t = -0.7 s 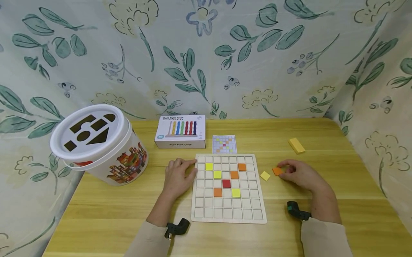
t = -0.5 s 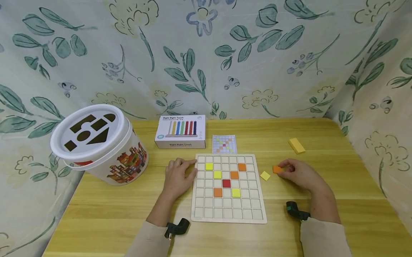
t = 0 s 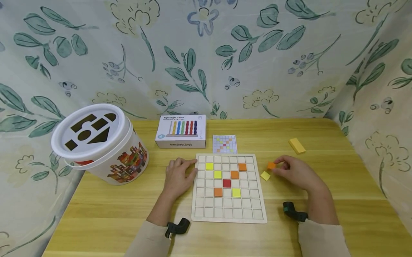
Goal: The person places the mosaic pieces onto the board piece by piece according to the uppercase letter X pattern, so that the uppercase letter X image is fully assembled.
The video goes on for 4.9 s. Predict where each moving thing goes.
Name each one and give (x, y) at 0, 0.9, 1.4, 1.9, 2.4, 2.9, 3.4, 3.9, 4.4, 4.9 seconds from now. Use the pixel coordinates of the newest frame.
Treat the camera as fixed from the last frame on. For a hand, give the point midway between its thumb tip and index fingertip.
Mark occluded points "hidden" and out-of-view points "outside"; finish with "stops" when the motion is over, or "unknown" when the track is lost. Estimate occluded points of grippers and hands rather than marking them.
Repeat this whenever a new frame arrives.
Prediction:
orange square tile: (271, 166) (228, 180) (212, 196) (209, 202) stops
right hand: (275, 168) (235, 184) (218, 199) (215, 205) (215, 204) (221, 196) (254, 173) (271, 175) (269, 178) (267, 179)

